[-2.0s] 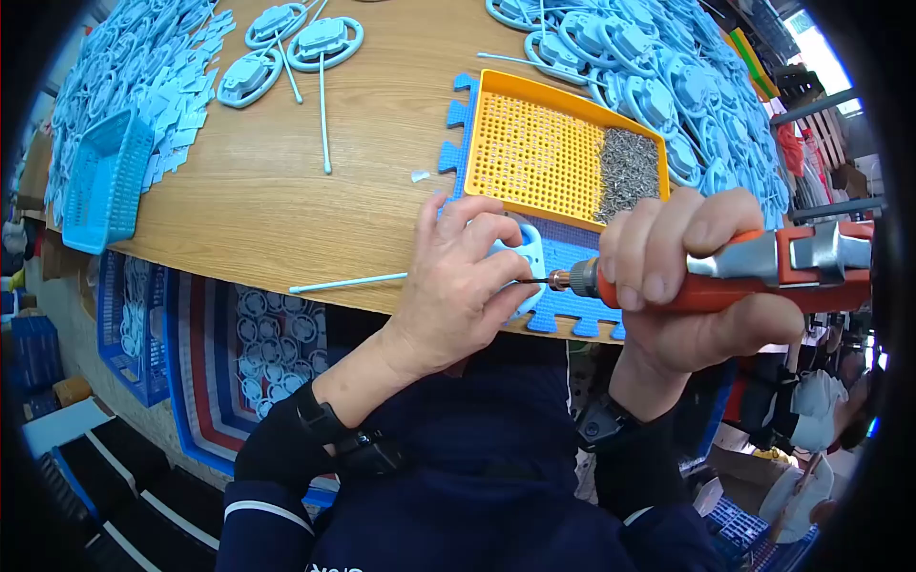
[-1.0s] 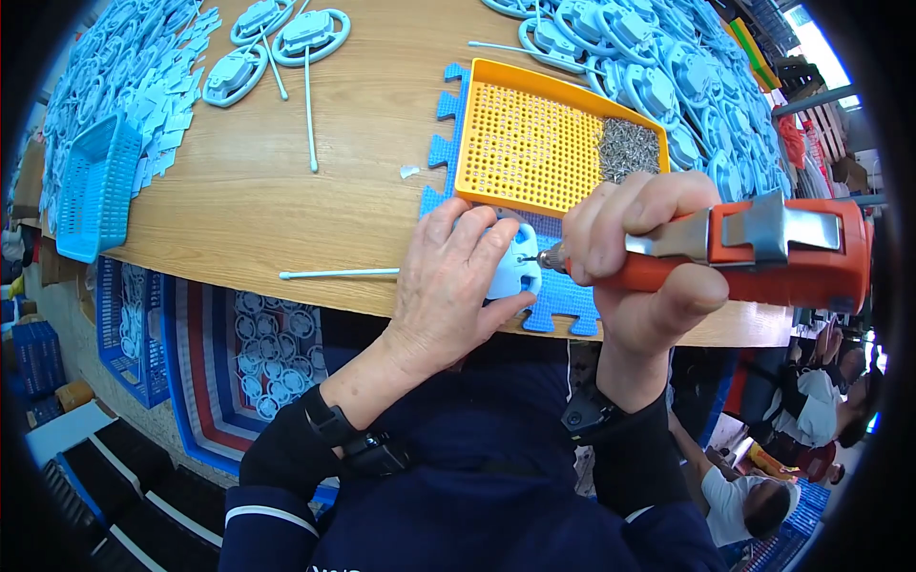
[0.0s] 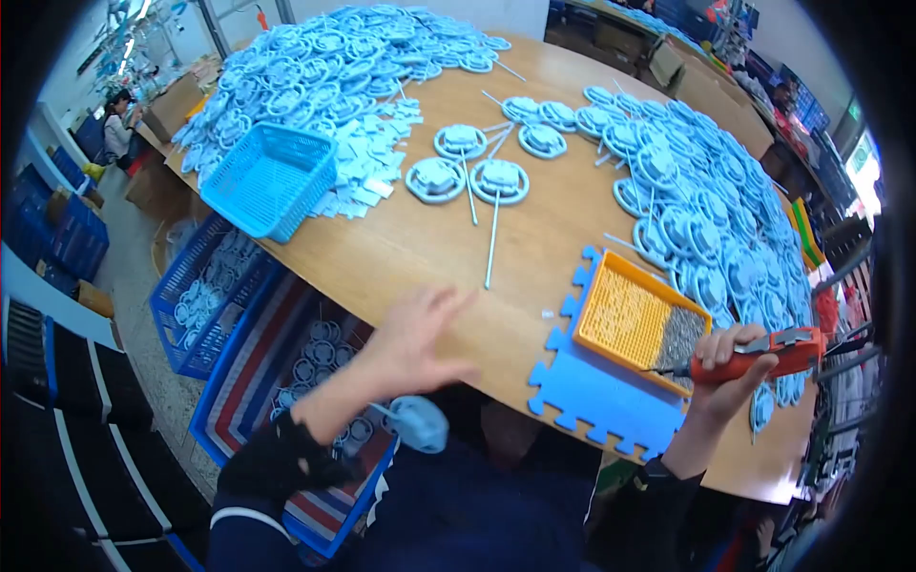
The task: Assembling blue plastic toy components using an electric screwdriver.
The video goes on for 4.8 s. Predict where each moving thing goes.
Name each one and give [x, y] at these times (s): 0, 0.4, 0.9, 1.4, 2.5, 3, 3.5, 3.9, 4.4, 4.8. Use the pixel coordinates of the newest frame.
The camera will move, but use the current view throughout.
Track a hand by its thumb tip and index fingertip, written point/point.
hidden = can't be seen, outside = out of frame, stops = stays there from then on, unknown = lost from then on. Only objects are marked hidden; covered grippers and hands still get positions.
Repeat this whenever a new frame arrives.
orange electric screwdriver: [747, 357] [736, 324] [738, 304] [724, 302] [718, 300] [732, 306] [702, 345] [689, 333] [726, 308] [716, 304]
blue toy steering wheel: [435, 179] [435, 179] [470, 226] [425, 221] [576, 386] [580, 388] [577, 385] [578, 383] [414, 402] hidden
blue toy steering wheel: [498, 180] [498, 180] [534, 279] [527, 288] stops
blue toy steering wheel: [459, 140] [447, 146] [536, 219] [528, 225] stops
left hand: [475, 371]/[473, 294] [498, 163]/[470, 127] [528, 250]/[536, 236] [432, 208]/[420, 190] [561, 410]/[586, 357] [579, 405]/[571, 358] [577, 404]/[572, 357] [591, 411]/[576, 360] [433, 436]/[450, 370] [529, 329]/[533, 256]
right hand: [775, 365]/[741, 340] [746, 337]/[712, 317] [759, 317]/[722, 293] [723, 305]/[696, 288] [709, 281]/[695, 288] [732, 292]/[713, 287] [693, 351]/[666, 332] [662, 349]/[642, 331] [738, 309]/[706, 291] [720, 304]/[690, 289]

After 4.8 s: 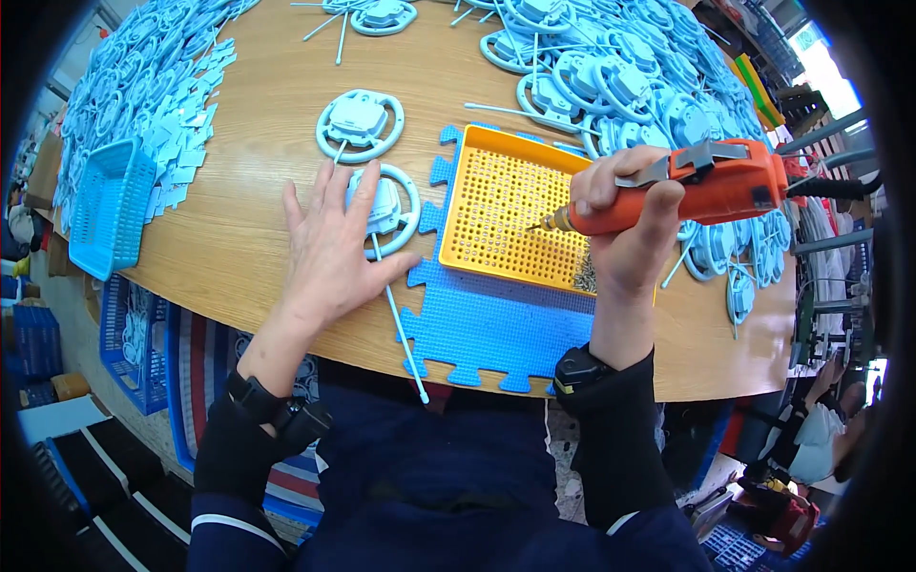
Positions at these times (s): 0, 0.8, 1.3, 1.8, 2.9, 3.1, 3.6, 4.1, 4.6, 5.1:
orange electric screwdriver: [673, 190] [716, 211] [668, 341] [660, 297] [696, 207] [718, 301] [645, 369] [638, 360] [641, 324] [667, 361]
blue toy steering wheel: [376, 207] [480, 339] [482, 334] [475, 331] [334, 289] stops
blue toy steering wheel: [359, 124] [359, 124] [359, 124] [359, 124] [439, 309] [465, 334] [462, 335] [467, 333] [466, 332] [457, 349]
left hand: [401, 257]/[372, 165] [472, 400]/[485, 306] [498, 362]/[477, 294] [482, 361]/[471, 290] [438, 330]/[447, 255] [468, 364]/[472, 301] [467, 365]/[472, 301] [472, 364]/[475, 299] [471, 364]/[473, 297] [499, 368]/[498, 330]
right hand: [681, 194]/[620, 166] [728, 195]/[669, 169] [649, 382]/[590, 295] [672, 334]/[586, 271] [726, 209]/[654, 174] [780, 337]/[671, 246] [639, 427]/[571, 313] [649, 423]/[570, 306] [652, 364]/[574, 288] [760, 407]/[652, 323]

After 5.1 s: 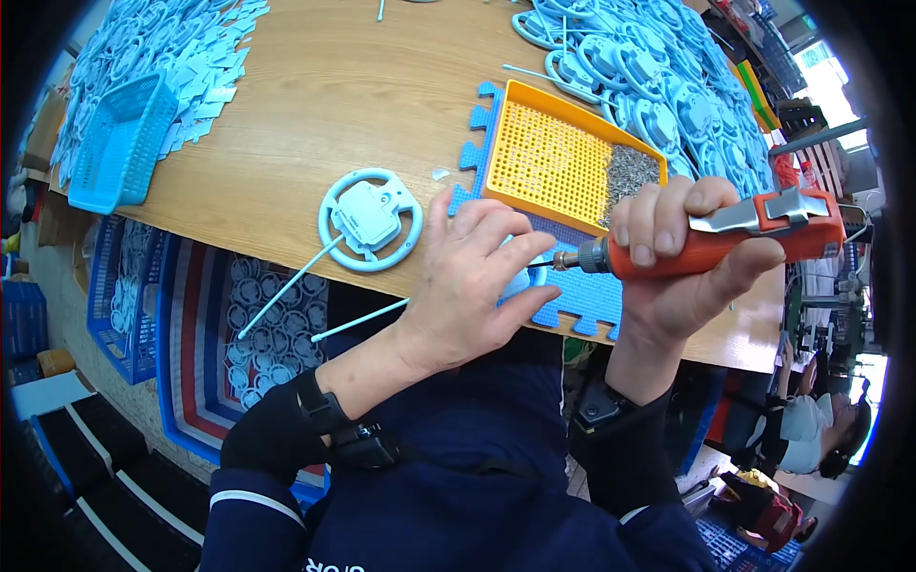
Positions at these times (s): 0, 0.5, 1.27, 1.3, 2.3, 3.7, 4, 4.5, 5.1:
orange electric screwdriver: [713, 237] [747, 302] [805, 361] [802, 364] [733, 124] [732, 233] [718, 209] [791, 287] [779, 282]
blue toy steering wheel: [369, 219] [369, 219] [369, 219] [369, 219] [369, 219] [369, 219] [369, 219] [329, 211] hidden
blue toy steering wheel: [501, 272] [502, 264] [502, 264] [502, 264] [511, 259] [531, 266] [527, 263] [411, 249] hidden
left hand: [541, 292]/[545, 249] [536, 306]/[536, 297] [540, 332]/[535, 329] [541, 328]/[536, 326] [506, 261]/[505, 221] [533, 297]/[533, 233] [534, 297]/[535, 231] [424, 287]/[412, 216] [358, 253]/[376, 188]
right hand: [787, 274]/[699, 204] [791, 341]/[703, 255] [778, 390]/[701, 310] [776, 392]/[700, 310] [717, 110]/[694, 107] [730, 259]/[676, 203] [705, 240]/[644, 202] [766, 313]/[732, 263] [706, 302]/[728, 234]

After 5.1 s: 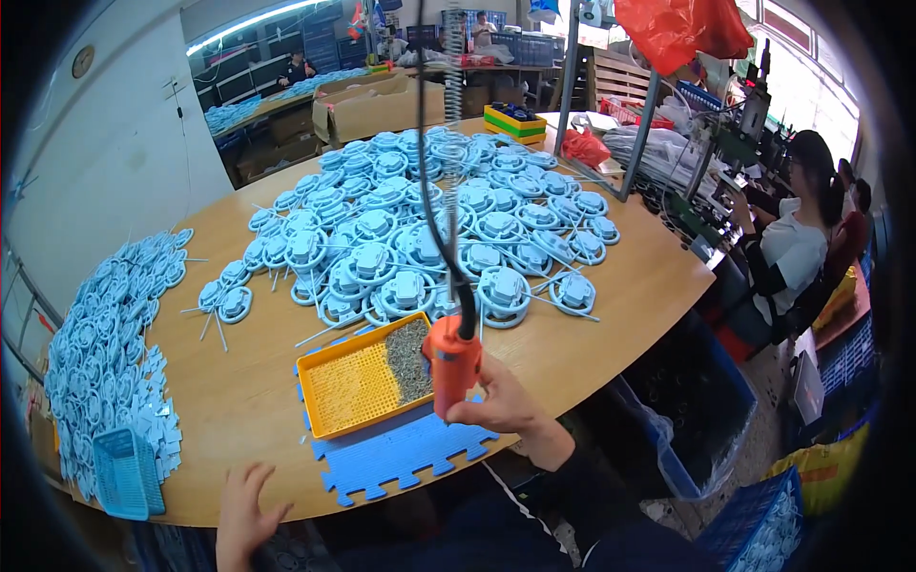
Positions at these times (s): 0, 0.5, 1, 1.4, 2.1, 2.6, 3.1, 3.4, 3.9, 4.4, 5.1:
orange electric screwdriver: [452, 365] [492, 287] [492, 287] [492, 287] [492, 287] [492, 287] [492, 287] [492, 287] [529, 320] [393, 310] [398, 292]
blue toy steering wheel: hidden hidden hidden hidden [408, 291] [331, 322] [331, 322] [331, 322] [330, 304] [274, 507] [367, 472]
yellow perforated screw tray: [372, 375] [372, 375] [372, 375] [372, 375] [372, 375] [372, 375] [382, 389] [383, 393] [375, 392] stops
heap of blue toy steering wheels: [422, 222] [417, 235] [389, 244] [367, 253] [340, 251] [333, 257] stops
left hand: [288, 504]/[271, 469] [396, 268]/[385, 224] [351, 278]/[338, 247] [299, 301]/[289, 280] [342, 332]/[343, 317] [281, 393]/[275, 359] [352, 453]/[331, 414] [347, 435]/[320, 391] [323, 324]/[326, 290] [279, 524]/[254, 485] [382, 497]/[353, 459]
right hand: [446, 412]/[435, 354] [519, 287]/[531, 241] [452, 268]/[454, 223] unknown

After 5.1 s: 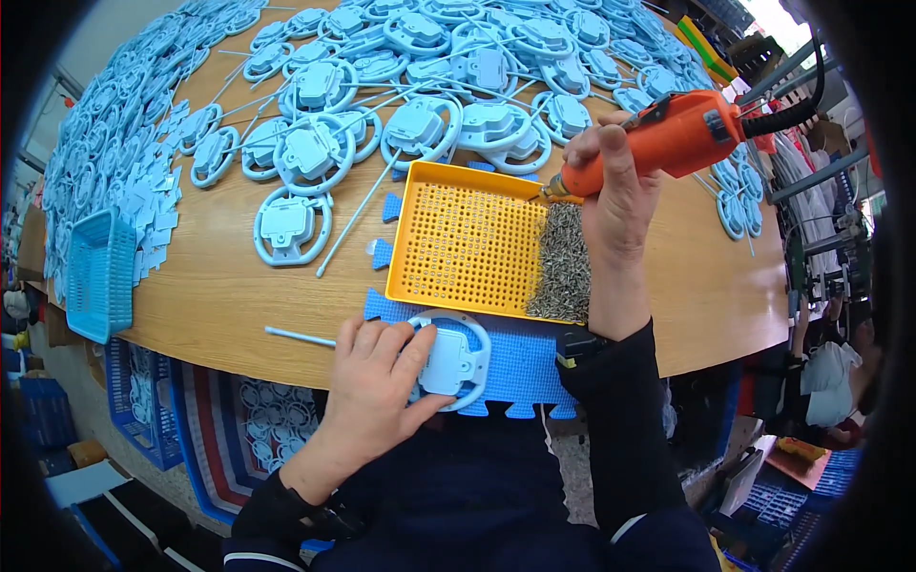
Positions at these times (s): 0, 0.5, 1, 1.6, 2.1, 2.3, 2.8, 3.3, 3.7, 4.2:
orange electric screwdriver: [653, 146] [648, 148] [628, 355] [579, 370] [612, 206] [593, 200] [583, 201] [655, 335] [555, 388] [522, 376]
blue toy steering wheel: [442, 360] [453, 362] [447, 361] [446, 362] [300, 335] [273, 326] stops
blue toy steering wheel: [421, 130] [421, 130] [421, 130] [421, 130] [421, 130] [421, 130] [431, 124] [409, 373] stops
left hand: [441, 397]/[430, 333] [461, 400]/[440, 339] [466, 379]/[436, 328] [468, 383]/[438, 329] [325, 357]/[284, 306] [353, 270]/[325, 208] [449, 125]/[400, 106] [424, 390]/[426, 325] [431, 388]/[423, 332] [434, 389]/[426, 334]
right hand: [614, 131]/[608, 120] [609, 134]/[606, 124] [641, 389]/[573, 290] [510, 399]/[518, 322] [577, 208]/[554, 176] [556, 203]/[539, 177] [547, 209]/[530, 183] [707, 371]/[620, 256] [534, 419]/[497, 322] [455, 408]/[465, 327]

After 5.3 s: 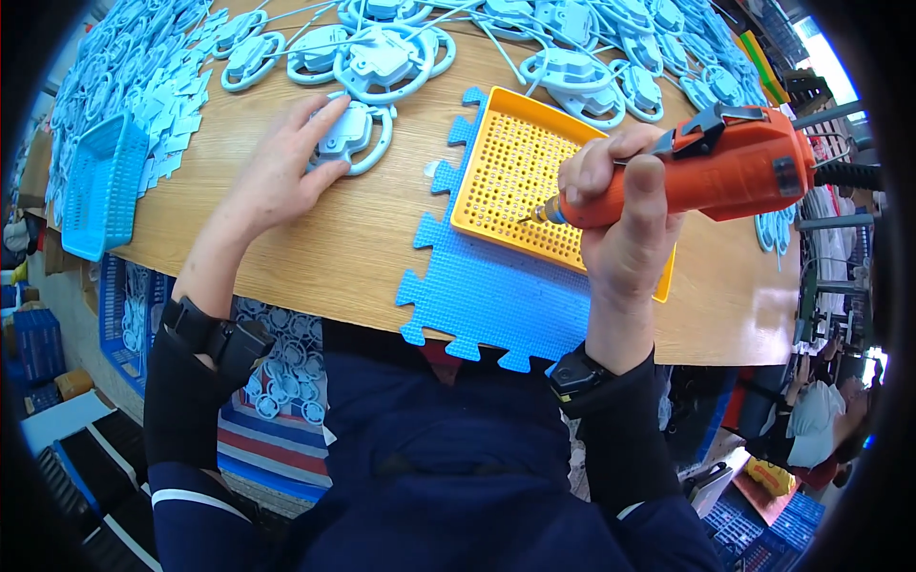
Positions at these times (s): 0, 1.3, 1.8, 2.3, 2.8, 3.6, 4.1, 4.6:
orange electric screwdriver: [687, 172] [670, 337] [650, 216] [727, 197] [688, 153] [688, 343] [657, 365] [726, 198]
blue toy steering wheel: [348, 134] [475, 289] [470, 288] hidden hidden hidden hidden hidden
blue toy steering wheel: [384, 61] [384, 61] [384, 61] [384, 61] [397, 87] [467, 293] [466, 296] [288, 364]
left hand: [337, 160]/[341, 103] [486, 328]/[476, 256] [481, 317]/[480, 259] [392, 277]/[392, 200] [395, 107]/[388, 53] [485, 331]/[454, 265] [486, 327]/[459, 272] [332, 375]/[269, 329]
right hand: [644, 169]/[616, 145] [593, 373]/[585, 273] [566, 203]/[568, 194] [699, 179]/[675, 155] [643, 136]/[629, 131] [665, 382]/[606, 271] [522, 399]/[540, 309] [723, 202]/[675, 150]

